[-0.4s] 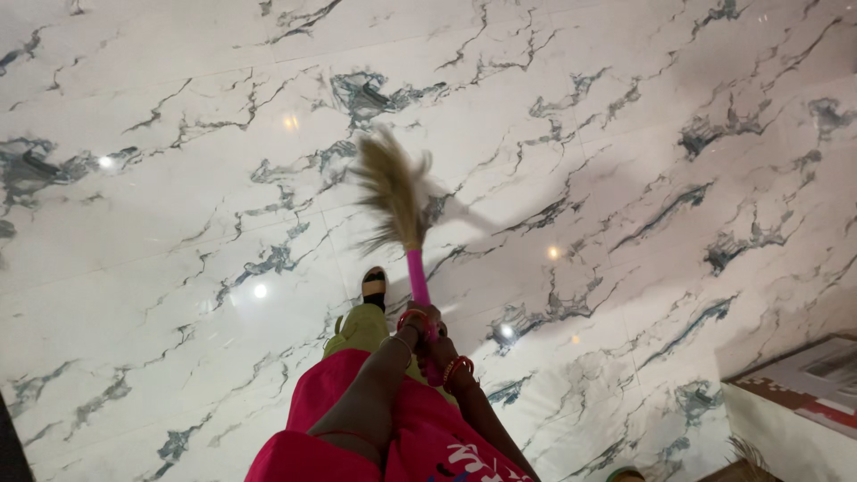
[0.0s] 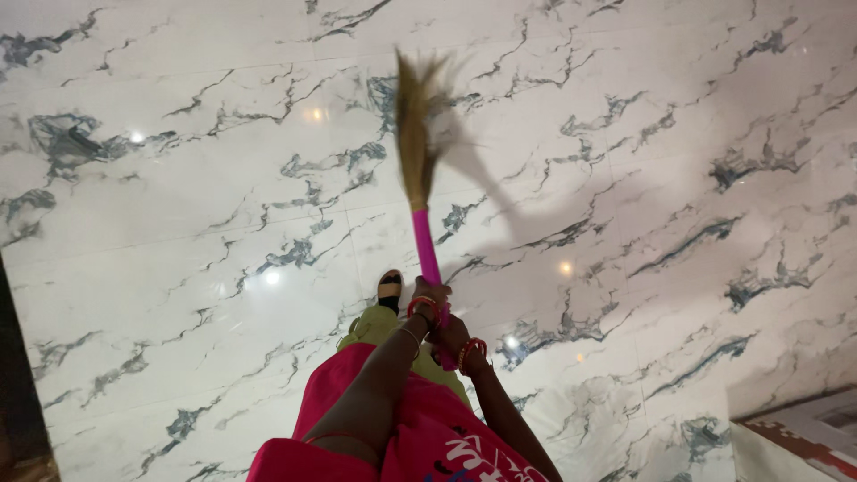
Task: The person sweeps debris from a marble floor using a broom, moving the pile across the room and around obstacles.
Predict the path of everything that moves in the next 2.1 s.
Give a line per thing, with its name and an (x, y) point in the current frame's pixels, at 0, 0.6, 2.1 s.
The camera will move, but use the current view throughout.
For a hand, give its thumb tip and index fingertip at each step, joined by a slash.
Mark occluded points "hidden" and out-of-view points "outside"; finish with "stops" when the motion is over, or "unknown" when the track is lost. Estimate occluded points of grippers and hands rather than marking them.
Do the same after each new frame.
grass broom with pink handle: (419, 212) (412, 211) (292, 177)
left hand: (450, 290)/(438, 286) (438, 275)/(429, 274) (378, 224)/(364, 226)
right hand: (428, 331)/(431, 327) (409, 306)/(412, 311) (387, 267)/(384, 252)

